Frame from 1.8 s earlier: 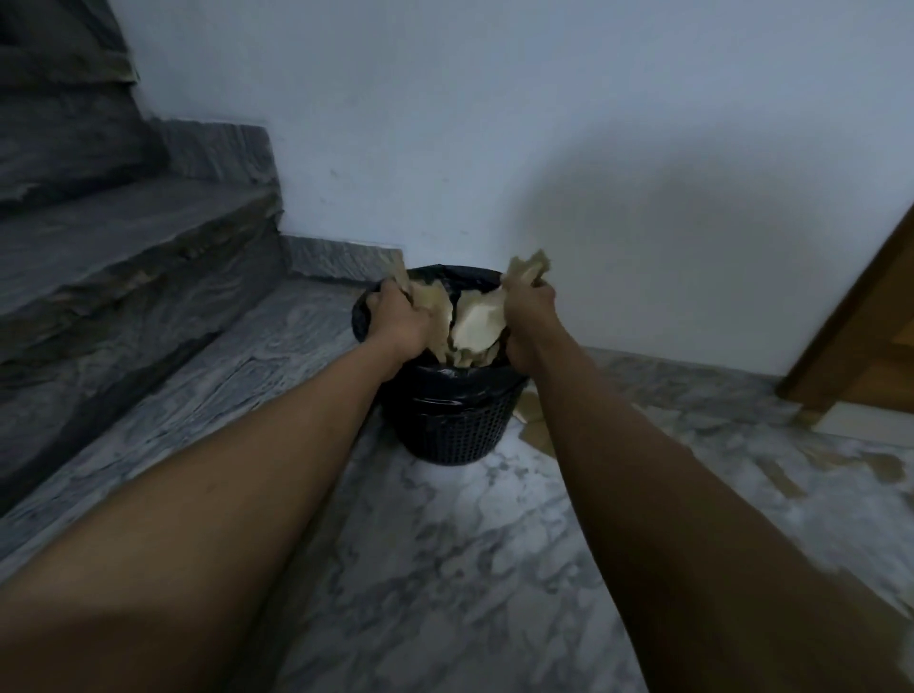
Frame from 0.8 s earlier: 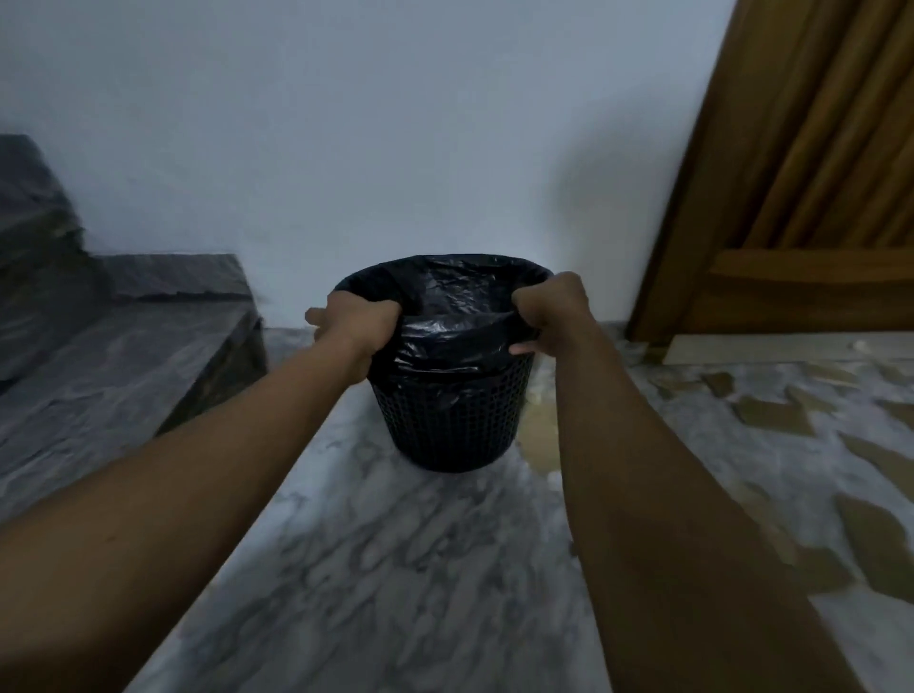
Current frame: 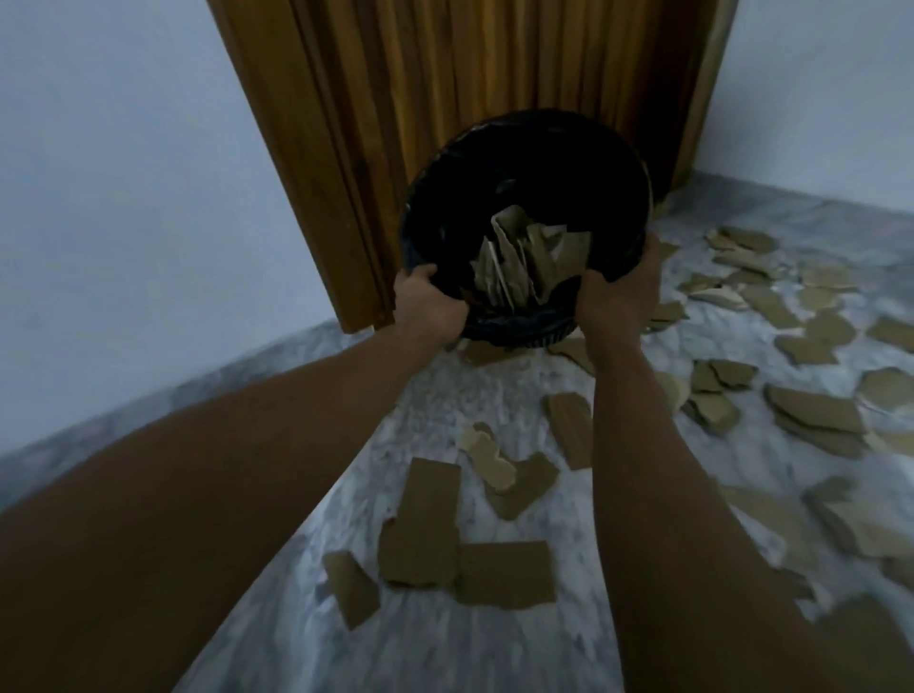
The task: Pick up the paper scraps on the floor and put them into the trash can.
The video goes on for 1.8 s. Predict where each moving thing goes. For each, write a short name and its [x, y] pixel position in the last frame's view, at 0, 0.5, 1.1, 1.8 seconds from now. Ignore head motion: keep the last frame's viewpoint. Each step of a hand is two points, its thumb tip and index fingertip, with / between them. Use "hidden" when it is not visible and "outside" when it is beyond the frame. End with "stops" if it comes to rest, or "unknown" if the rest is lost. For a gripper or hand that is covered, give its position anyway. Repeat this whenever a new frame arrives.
black mesh trash can with liner: [524, 233] [538, 300] [527, 307] [527, 307]
bunch of jagged tan cardboard scraps: hidden hidden [64, 514] [39, 509]
left hand: [464, 308]/[431, 271] [482, 308]/[459, 284] [436, 400]/[412, 376] [202, 522]/[174, 513]
right hand: [596, 266]/[636, 231] [608, 304]/[640, 281] [565, 389]/[584, 407] [315, 554]/[339, 532]

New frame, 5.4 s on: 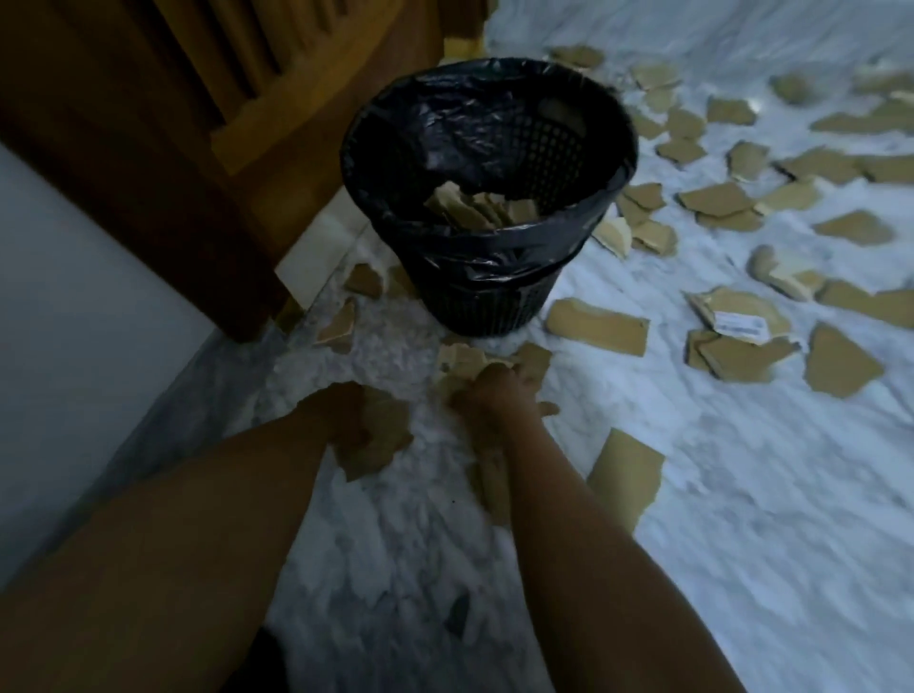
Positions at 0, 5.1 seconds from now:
bunch of jagged tan cardboard scraps: [371, 429] [292, 49]
bunch of long brown cardboard scraps: [488, 421] [712, 44]
left hand: [372, 439]/[367, 393] [279, 83]/[246, 40]
right hand: [451, 392]/[492, 374] [672, 25]/[709, 16]

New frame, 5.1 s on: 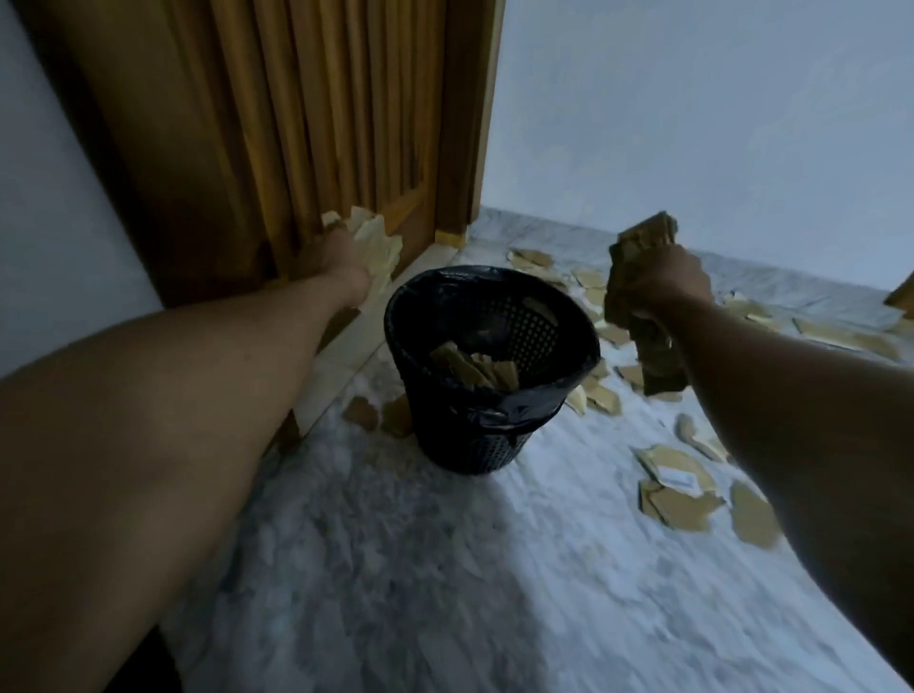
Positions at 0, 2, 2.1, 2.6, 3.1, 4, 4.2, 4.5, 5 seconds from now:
black mesh trash can with liner: [486, 366] [709, 207] [719, 218] [624, 225] [589, 258] [604, 280] stops
bunch of jagged tan cardboard scraps: [368, 250] [664, 218] [676, 227] [564, 234] [539, 263] hidden hidden hidden hidden
bunch of long brown cardboard scraps: [646, 297] [757, 208] [767, 218] [636, 224] [592, 252] hidden hidden hidden hidden
stack of torn brown cardboard scraps: hidden [415, 408] [415, 408] [415, 408] [415, 408] [415, 408] [418, 401] [439, 410] [386, 412]
bunch of torn corrugated cardboard scraps: hidden [488, 384] [488, 384] [488, 384] [488, 384] [488, 384] [480, 384] [482, 402] [473, 394]
left hand: [355, 269]/[336, 239] [629, 204]/[619, 160] [648, 208]/[645, 171] [548, 234]/[549, 208] [526, 268]/[526, 253] [446, 364]/[437, 356] [433, 413]/[418, 390] [439, 427]/[427, 385] [390, 425]/[367, 399]
right hand: [622, 284]/[642, 282] [793, 261]/[812, 236] [798, 270]/[820, 244] [676, 274]/[702, 241] [624, 290]/[646, 270] [513, 340]/[521, 349] [490, 392]/[494, 371] [491, 415]/[509, 389] [480, 393]/[489, 389]

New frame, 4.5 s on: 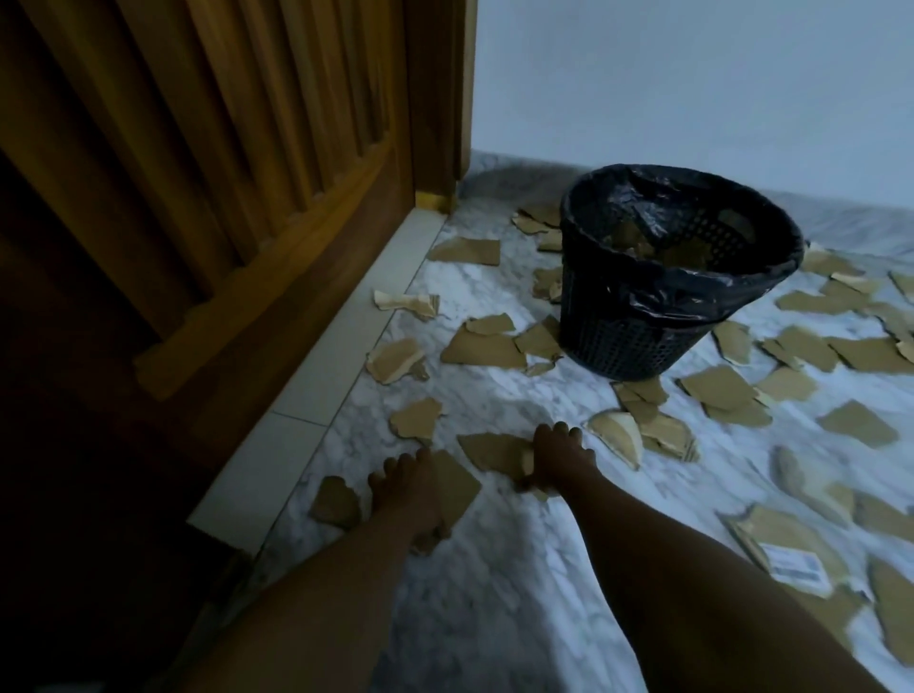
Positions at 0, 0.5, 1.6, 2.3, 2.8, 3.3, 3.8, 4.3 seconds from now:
stack of torn brown cardboard scraps: [446, 494] [371, 497] [439, 411] [417, 382] [422, 380] [460, 385] [448, 398] [452, 410]
bunch of torn corrugated cardboard scraps: [503, 456] [490, 447] [485, 444] [524, 388] [520, 392] [521, 364] [519, 387] [510, 387]
left hand: [449, 522]/[425, 449] [379, 517]/[344, 474] [429, 413]/[420, 395] [413, 393]/[406, 353] [419, 402]/[407, 358] [463, 354]/[479, 351] [427, 392]/[446, 370] [425, 406]/[461, 371]
right hand: [520, 484]/[540, 436] [501, 455]/[512, 441] [486, 448]/[504, 430] [536, 380]/[529, 353] [533, 378]/[527, 378] [520, 359]/[529, 345] [511, 396]/[511, 396] [510, 356]/[530, 369]

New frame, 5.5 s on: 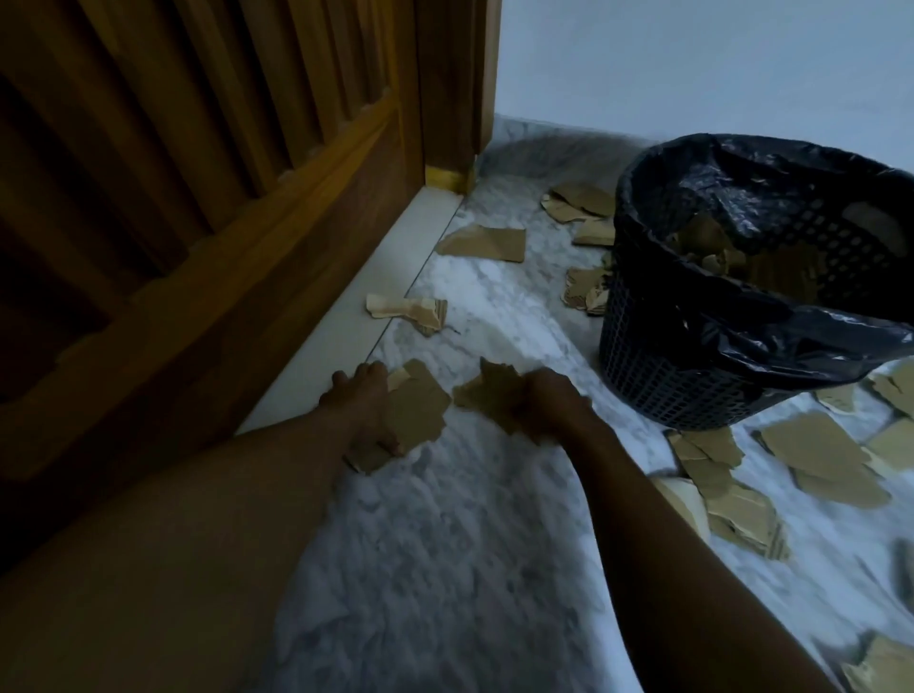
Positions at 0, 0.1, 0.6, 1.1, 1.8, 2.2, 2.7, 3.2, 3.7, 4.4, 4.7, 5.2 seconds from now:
stack of torn brown cardboard scraps: [407, 412] [402, 400] [420, 354] [415, 398] [492, 529] [528, 560] [577, 568] [581, 569] [649, 563] [683, 668] [677, 643] [668, 572]
bunch of torn corrugated cardboard scraps: [497, 396] [483, 399] [481, 393] [478, 411] [630, 531] [627, 555] [671, 541] [652, 558] [737, 603] [747, 491] [707, 468] [716, 498]
left hand: [404, 450]/[381, 379] [396, 442]/[382, 368] [399, 385]/[423, 320] [416, 432]/[411, 341] [472, 545]/[480, 473] [504, 581]/[516, 511] [550, 611]/[562, 520] [553, 606]/[561, 522] [620, 562]/[644, 511] [692, 669]/[716, 587] [658, 639]/[663, 583] [660, 587]/[681, 516]
right hand: [504, 400]/[518, 406] [494, 400]/[495, 390] [477, 407]/[493, 392] [479, 405]/[488, 393] [639, 553]/[655, 530] [634, 557]/[663, 523] [678, 555]/[696, 522] [661, 585]/[662, 540] [720, 603]/[750, 571] [787, 472]/[778, 439] [719, 450]/[730, 432] [693, 496]/[710, 461]

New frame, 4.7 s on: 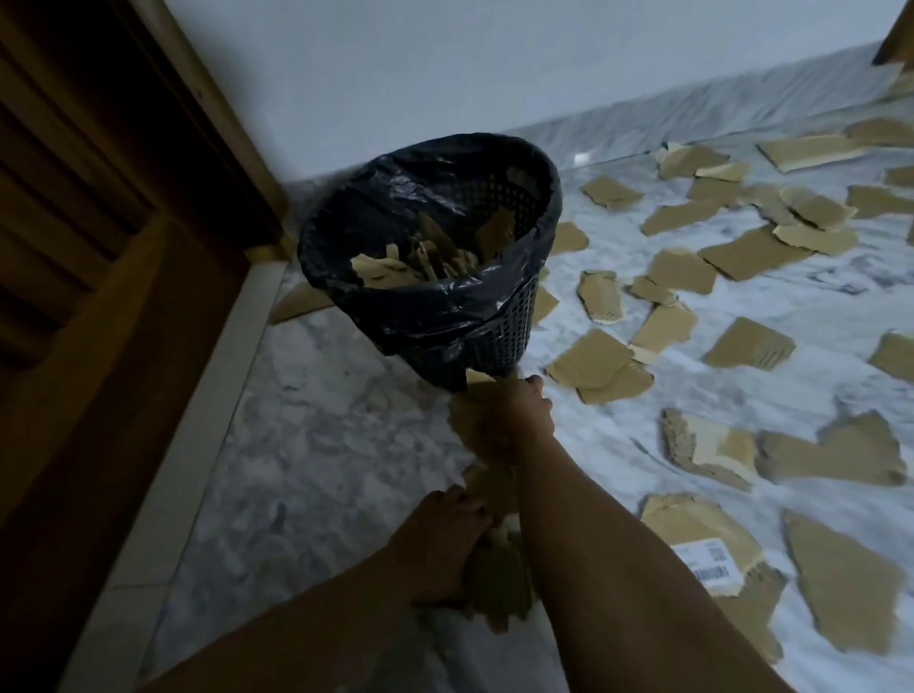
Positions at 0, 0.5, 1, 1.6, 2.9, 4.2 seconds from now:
black mesh trash can with liner: [440, 260] [440, 260] [440, 260] [440, 260] [433, 271] outside
stack of torn brown cardboard scraps: [497, 574] [479, 520] [443, 488] [512, 418] hidden hidden
bunch of torn corrugated cardboard scraps: [481, 423] [505, 442] [498, 448] [585, 411] hidden hidden
left hand: [479, 579]/[481, 531] [471, 536]/[483, 469] [443, 519]/[416, 454] [507, 437]/[493, 418] [320, 242]/[316, 244] outside
right hand: [473, 408]/[501, 384] [479, 450]/[501, 412] [483, 460]/[495, 419] [549, 402]/[588, 400] [517, 252]/[533, 249] unknown

